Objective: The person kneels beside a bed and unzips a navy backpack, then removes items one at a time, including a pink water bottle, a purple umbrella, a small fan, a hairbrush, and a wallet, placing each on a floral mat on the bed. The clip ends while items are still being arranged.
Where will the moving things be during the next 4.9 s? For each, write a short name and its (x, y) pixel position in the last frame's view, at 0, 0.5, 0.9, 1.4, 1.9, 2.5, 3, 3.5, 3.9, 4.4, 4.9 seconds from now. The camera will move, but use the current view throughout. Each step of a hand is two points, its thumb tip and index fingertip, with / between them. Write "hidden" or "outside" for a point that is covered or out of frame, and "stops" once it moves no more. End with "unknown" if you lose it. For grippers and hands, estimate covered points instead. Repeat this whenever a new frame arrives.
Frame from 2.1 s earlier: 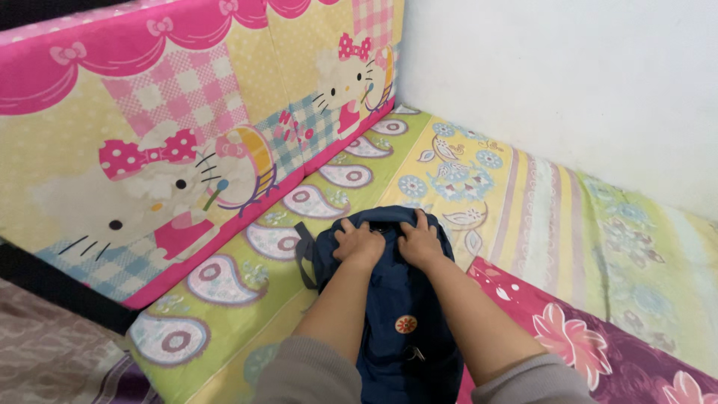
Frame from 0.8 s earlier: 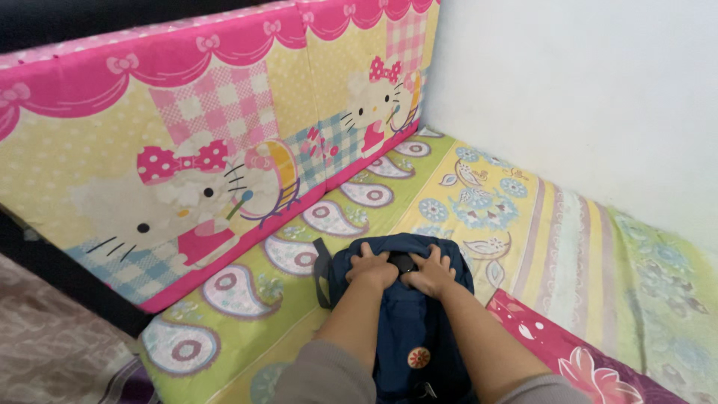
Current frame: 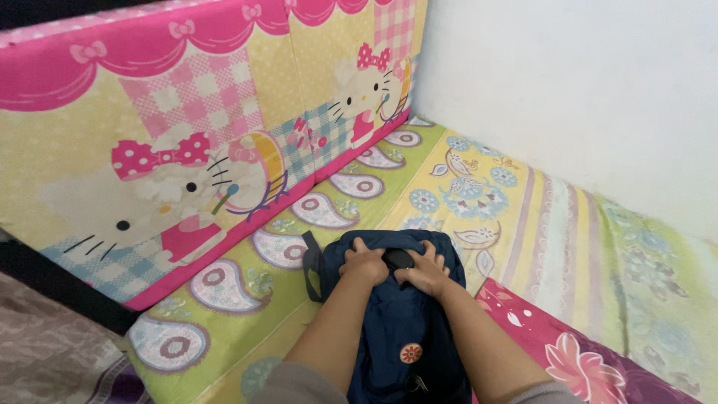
black oval case: (397, 259) (408, 282) (407, 285) (399, 286) (416, 304) (517, 388) outside outside outside outside outside
left hand: (380, 269)/(385, 251) (385, 298)/(388, 269) (394, 299)/(388, 276) (386, 306)/(384, 280) (410, 330)/(400, 299) outside/(501, 380) outside outside outside outside outside
right hand: (397, 282)/(400, 252) (400, 301)/(415, 271) (401, 298)/(420, 281) (400, 310)/(414, 283) (419, 335)/(436, 301) outside/(543, 389) outside outside outside outside outside

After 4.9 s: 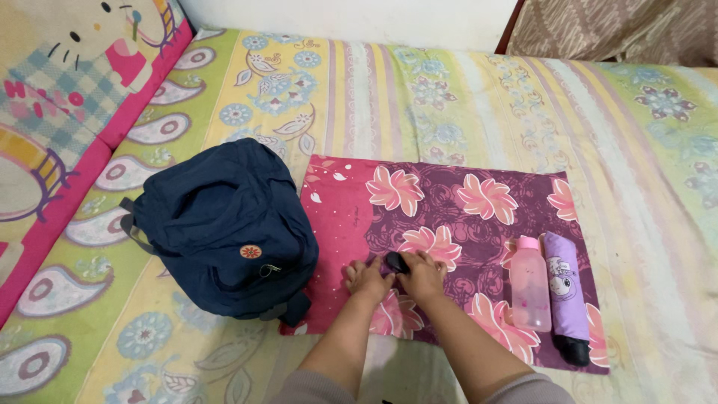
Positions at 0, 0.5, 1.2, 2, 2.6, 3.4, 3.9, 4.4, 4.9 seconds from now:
navy backpack: (224, 229) (224, 229) (224, 229) (224, 229) (224, 229) (224, 229) (224, 229) (239, 228) (238, 231)
left hand: (394, 278)/(379, 256) (401, 277)/(385, 253) (419, 246)/(409, 219) (394, 237)/(377, 207) (230, 277)/(203, 253) (199, 239)/(184, 220) (192, 212)/(183, 198) (189, 192)/(185, 184) (189, 198)/(188, 195)
right hand: (400, 277)/(401, 253) (404, 270)/(410, 248) (425, 242)/(432, 223) (400, 237)/(407, 211) (236, 274)/(238, 242) (205, 235)/(206, 212) (201, 210)/(203, 196) (196, 191)/(206, 177) (194, 197)/(198, 194)

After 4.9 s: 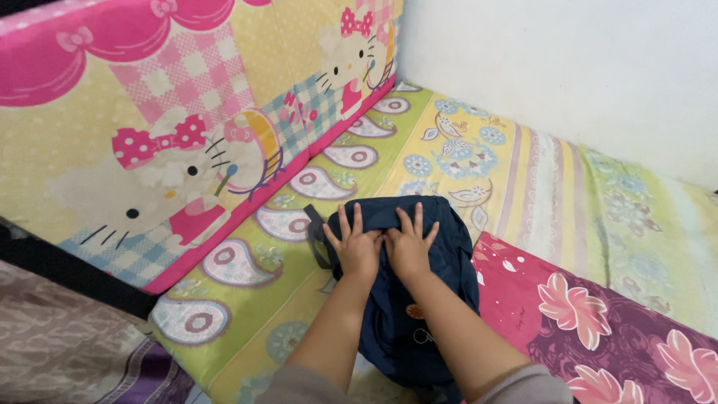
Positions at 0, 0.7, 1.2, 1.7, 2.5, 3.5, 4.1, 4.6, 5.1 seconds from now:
small metal wristwatch: hidden (397, 265) (423, 303) (534, 341) outside outside hidden hidden hidden
left hand: (383, 239)/(381, 235) (397, 265)/(390, 264) (410, 293)/(406, 288) (503, 319)/(502, 309) (698, 387)/(696, 372) outside outside outside outside/(717, 392)
right hand: (385, 239)/(388, 238) (407, 259)/(407, 255) (432, 285)/(432, 277) (526, 313)/(526, 304) outside outside outside outside outside

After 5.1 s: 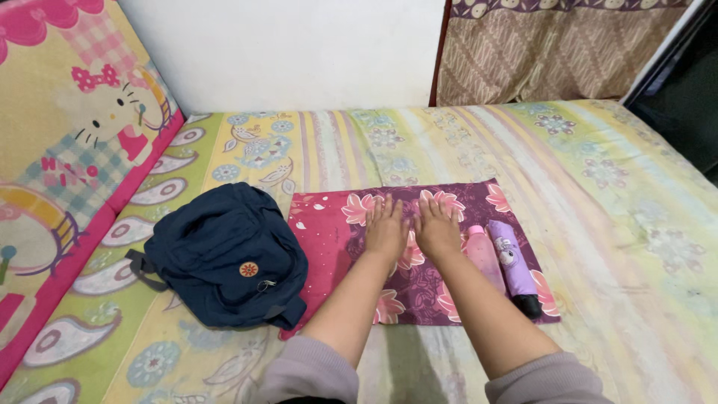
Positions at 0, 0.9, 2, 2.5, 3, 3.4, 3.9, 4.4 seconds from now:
navy backpack: (227, 256) (227, 256) (227, 256) (227, 259) (230, 264) (240, 261) (228, 258) (233, 262)
left hand: (407, 222)/(399, 200) (323, 228)/(308, 205) (200, 267)/(179, 254) (173, 248)/(166, 239) (160, 250)/(158, 256) (178, 239)/(177, 246) (233, 282)/(227, 279) (259, 300)/(254, 287)
right hand: (415, 217)/(422, 198) (331, 218)/(335, 197) (205, 256)/(203, 235) (175, 240)/(170, 235) (202, 239)/(214, 232) (232, 214)/(236, 204) (257, 274)/(258, 272) (261, 290)/(262, 288)

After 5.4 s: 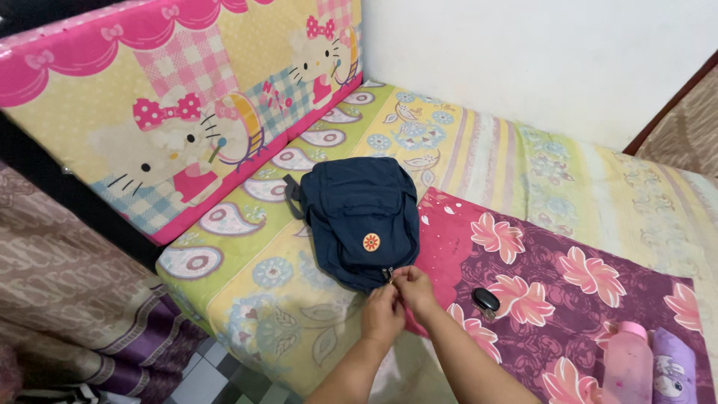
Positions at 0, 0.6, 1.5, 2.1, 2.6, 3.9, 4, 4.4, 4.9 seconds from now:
left hand: (398, 302)/(396, 297) (392, 276)/(385, 278) (416, 255)/(415, 249) (419, 237)/(413, 231) (419, 242)/(419, 236) (382, 282)/(376, 277) (380, 284)/(376, 279) (386, 288)/(377, 282) (382, 271)/(382, 274)
right hand: (396, 276)/(395, 274) (405, 272)/(400, 269) (426, 257)/(428, 256) (425, 227)/(429, 227) (415, 199)/(419, 197) (391, 280)/(392, 273) (387, 286)/(388, 278) (389, 285)/(391, 280) (394, 281)/(389, 267)

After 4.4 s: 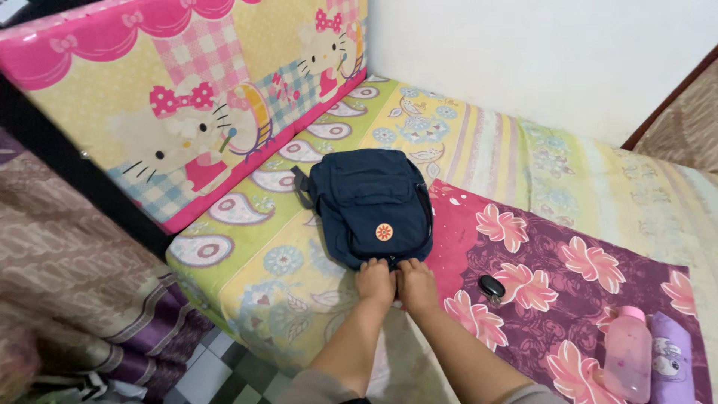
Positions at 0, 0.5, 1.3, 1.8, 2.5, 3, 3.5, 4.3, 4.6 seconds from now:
left hand: (394, 274)/(385, 268) (389, 258)/(389, 261) (336, 248)/(334, 249) (338, 246)/(337, 245) (321, 214)/(322, 212) (318, 196)/(319, 194) (327, 213)/(329, 206) (367, 248)/(365, 239) (359, 258)/(363, 242)
right hand: (398, 271)/(399, 266) (402, 267)/(397, 253) (379, 255)/(378, 244) (353, 247)/(351, 245) (336, 238)/(333, 215) (335, 229)/(333, 224) (338, 239)/(347, 229) (393, 244)/(402, 229) (396, 251)/(404, 237)

